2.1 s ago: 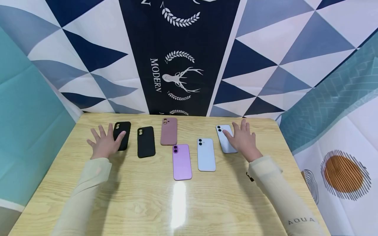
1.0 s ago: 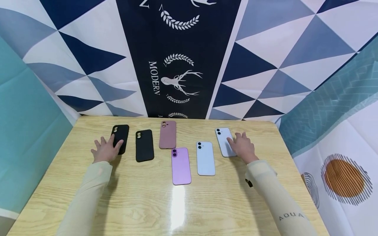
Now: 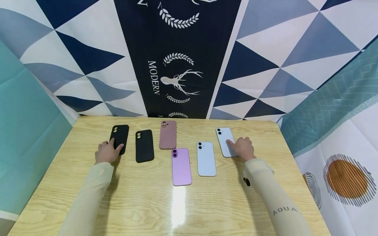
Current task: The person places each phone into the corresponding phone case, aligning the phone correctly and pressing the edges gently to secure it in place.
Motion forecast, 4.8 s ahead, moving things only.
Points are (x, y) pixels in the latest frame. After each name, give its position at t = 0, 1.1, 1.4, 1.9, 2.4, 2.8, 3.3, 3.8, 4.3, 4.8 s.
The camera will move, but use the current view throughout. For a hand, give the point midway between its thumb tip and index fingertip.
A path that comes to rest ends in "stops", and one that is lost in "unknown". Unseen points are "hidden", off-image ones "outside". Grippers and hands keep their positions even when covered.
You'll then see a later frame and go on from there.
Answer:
left hand: (124, 141) (125, 141) (123, 142) (124, 145) (121, 142) (116, 142) stops

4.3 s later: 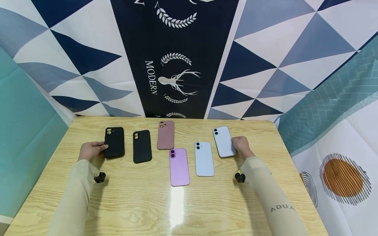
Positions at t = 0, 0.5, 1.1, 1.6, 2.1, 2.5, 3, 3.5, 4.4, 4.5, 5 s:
black phone case: (115, 142) (116, 141) (119, 140) (121, 139) (124, 137) (124, 137) (127, 135) (131, 135) (136, 135) (136, 135) (139, 135)
light blue phone: (224, 142) (224, 141) (223, 139) (221, 138) (218, 136) (218, 136) (215, 135) (213, 135) (212, 135) stops
left hand: (113, 144) (113, 144) (116, 143) (119, 142) (121, 140) (122, 139) (126, 138) (128, 138) (132, 137) (133, 137) (135, 137)
right hand: (240, 139) (239, 139) (238, 136) (237, 135) (234, 134) (233, 134) (230, 133) (228, 133) (227, 132) stops

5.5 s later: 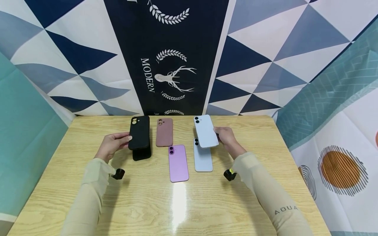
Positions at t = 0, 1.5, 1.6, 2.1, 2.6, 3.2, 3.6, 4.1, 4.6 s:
black phone case: (139, 132) (150, 131) (150, 131) (153, 131) (157, 130) (160, 130) (164, 130) (167, 130) (169, 129)
light blue phone: (206, 131) (200, 132) (200, 133) (199, 133) (198, 133) (196, 133) stops
left hand: (136, 135) (147, 133) (147, 134) (150, 134) (154, 133) (157, 132) (161, 132) (164, 132) (166, 132)
right hand: (221, 128) (215, 130) (214, 130) (213, 130) (212, 130) (210, 130) stops

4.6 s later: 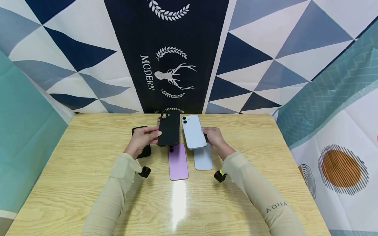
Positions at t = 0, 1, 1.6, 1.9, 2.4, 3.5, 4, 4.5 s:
black phone case: (169, 128) (171, 128) (173, 128) (174, 129) (177, 129) (180, 131) stops
left hand: (166, 130) (169, 130) (170, 131) (171, 131) (174, 131) (177, 133) stops
right hand: (208, 128) (205, 128) (205, 129) (204, 128) (203, 129) stops

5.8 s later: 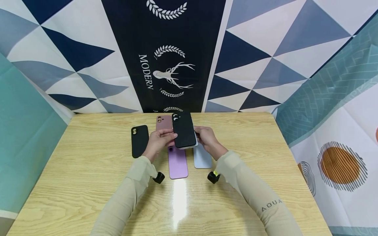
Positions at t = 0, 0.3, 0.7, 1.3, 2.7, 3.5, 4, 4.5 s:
black phone case: (184, 130) (184, 129) (184, 129) (182, 129) (181, 132) (179, 131) (176, 126) (173, 122)
left hand: (181, 133) (181, 133) (181, 133) (181, 134) (182, 132) (181, 131) (177, 127) (175, 125)
right hand: (199, 128) (199, 128) (199, 128) (194, 127) (192, 128) (191, 125) (191, 131) (188, 134)

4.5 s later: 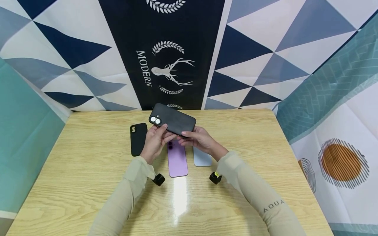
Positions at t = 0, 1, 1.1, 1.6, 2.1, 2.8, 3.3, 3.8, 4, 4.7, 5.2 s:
left hand: (174, 123) (168, 128) (168, 129) (168, 130) (166, 128) (164, 128) (162, 129) (163, 129) (164, 130) (162, 130) (170, 124)
right hand: (187, 133) (198, 125) (198, 125) (198, 126) (198, 124) (195, 124) (197, 129) (195, 130) (193, 133) (196, 125) (192, 126)

